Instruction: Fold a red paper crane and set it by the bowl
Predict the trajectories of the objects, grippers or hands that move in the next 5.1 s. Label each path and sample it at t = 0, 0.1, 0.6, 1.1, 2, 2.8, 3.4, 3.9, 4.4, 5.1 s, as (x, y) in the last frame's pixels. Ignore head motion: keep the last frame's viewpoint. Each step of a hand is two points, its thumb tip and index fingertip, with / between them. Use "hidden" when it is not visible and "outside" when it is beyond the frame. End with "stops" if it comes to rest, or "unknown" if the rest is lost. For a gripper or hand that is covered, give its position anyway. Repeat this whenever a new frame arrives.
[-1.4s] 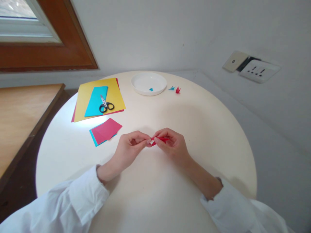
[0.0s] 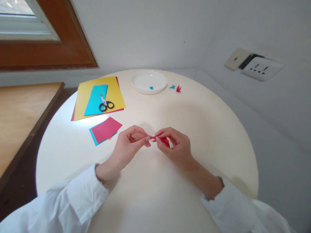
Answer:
left hand: (153, 137)/(146, 137) (153, 137)/(146, 137) (152, 135)/(145, 136) (154, 139)/(153, 144) (154, 139)/(154, 143) (152, 137)/(154, 142) stops

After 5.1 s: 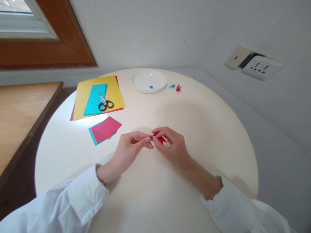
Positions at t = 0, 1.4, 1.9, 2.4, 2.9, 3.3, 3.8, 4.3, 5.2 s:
red folded origami paper: (156, 138) (155, 138) (154, 138) (152, 136) (148, 136) (145, 137) (144, 138) (144, 139) (143, 137)
left hand: (154, 138)/(154, 140) (154, 138)/(152, 143) (153, 137)/(151, 142) (149, 133)/(143, 139) (151, 138)/(150, 135) (149, 137)/(148, 138) (149, 136)/(146, 139) (151, 136)/(145, 141) (147, 137)/(145, 134)
right hand: (155, 137)/(157, 142) (153, 139)/(155, 143) (152, 138)/(154, 142) (154, 136)/(154, 138) (153, 138)/(153, 138) (152, 138)/(151, 137) (151, 138)/(152, 138) (151, 138)/(153, 140) (151, 141)/(155, 142)

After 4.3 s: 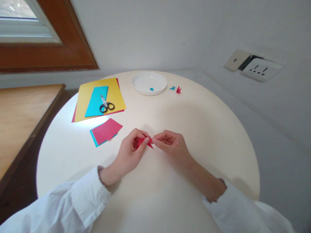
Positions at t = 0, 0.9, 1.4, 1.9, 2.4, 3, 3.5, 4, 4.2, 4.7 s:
left hand: (152, 138)/(146, 143) (148, 139)/(146, 136) (147, 139)/(146, 137) (146, 137)/(145, 135) (145, 137)/(144, 134) (145, 136)/(143, 134) (146, 136)/(144, 134) (145, 136)/(144, 135) (146, 137)/(144, 135) (147, 140)/(147, 137)
right hand: (152, 140)/(154, 142) (152, 143)/(156, 144) (153, 139)/(155, 141) (157, 136)/(157, 138) (153, 139)/(153, 141) (156, 136)/(155, 142) (153, 138)/(153, 144) (153, 138)/(154, 143) (152, 139)/(152, 143) (150, 140)/(151, 144)

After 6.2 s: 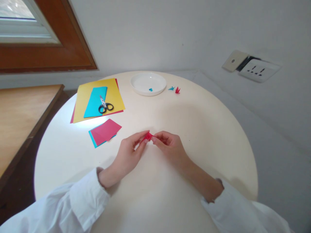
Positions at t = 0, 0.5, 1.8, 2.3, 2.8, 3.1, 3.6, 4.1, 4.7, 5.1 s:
red folded origami paper: (148, 137) (150, 137) (152, 139) (152, 140) (158, 131) (152, 133) (151, 133) (153, 134) (154, 138) (152, 139)
left hand: (146, 140)/(150, 133) (146, 141)/(150, 133) (151, 139)/(150, 141) (152, 140)/(149, 145) (149, 136)/(144, 140) (152, 142)/(151, 140) (150, 138)/(152, 137) (149, 141)/(153, 139) (156, 142)/(155, 143) (156, 142)/(153, 144)
right hand: (150, 137)/(152, 141) (150, 139)/(150, 141) (152, 139)/(152, 141) (153, 139)/(154, 144) (161, 133)/(159, 135) (155, 136)/(153, 138) (153, 139)/(152, 137) (158, 130)/(158, 138) (156, 133)/(157, 134) (154, 134)/(156, 135)

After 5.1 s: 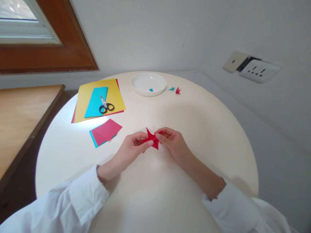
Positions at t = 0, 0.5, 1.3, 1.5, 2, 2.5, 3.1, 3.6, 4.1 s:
red folded origami paper: (152, 138) (150, 136) (147, 134) (147, 134) (146, 135) (148, 133) (149, 131) (155, 130) (156, 130)
left hand: (155, 141)/(153, 144) (154, 139)/(151, 138) (150, 134)/(145, 133) (149, 134)/(144, 133) (148, 135)/(142, 134) (144, 130)/(145, 126) (150, 140)/(149, 123) (150, 135)/(146, 124) (145, 132)/(144, 125)
right hand: (154, 134)/(156, 135) (154, 135)/(155, 134) (155, 134)/(152, 133) (155, 134)/(152, 132) (154, 135)/(151, 133) (157, 132)/(152, 129) (159, 130)/(157, 122) (164, 130)/(158, 125) (168, 132)/(161, 123)

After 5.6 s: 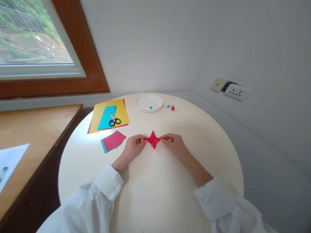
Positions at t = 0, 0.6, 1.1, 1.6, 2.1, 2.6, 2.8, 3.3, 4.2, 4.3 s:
red folded origami paper: (154, 140) (154, 143) (154, 146) (154, 147) (153, 149) (152, 149) (152, 149) (149, 143) (152, 142) (152, 142)
left hand: (145, 141)/(148, 140) (149, 142)/(153, 142) (150, 142)/(152, 142) (153, 143)/(152, 142) (153, 144)/(153, 144) (154, 143)/(152, 144) (155, 142)/(153, 144) (149, 138)/(148, 139) stops
right hand: (161, 140)/(159, 140) (157, 143)/(156, 142) (156, 142)/(154, 142) (154, 142)/(153, 138) (153, 144)/(152, 138) (153, 144)/(151, 138) (153, 144)/(151, 139) (156, 143)/(153, 137) (151, 145)/(151, 136) (151, 145)/(151, 137)

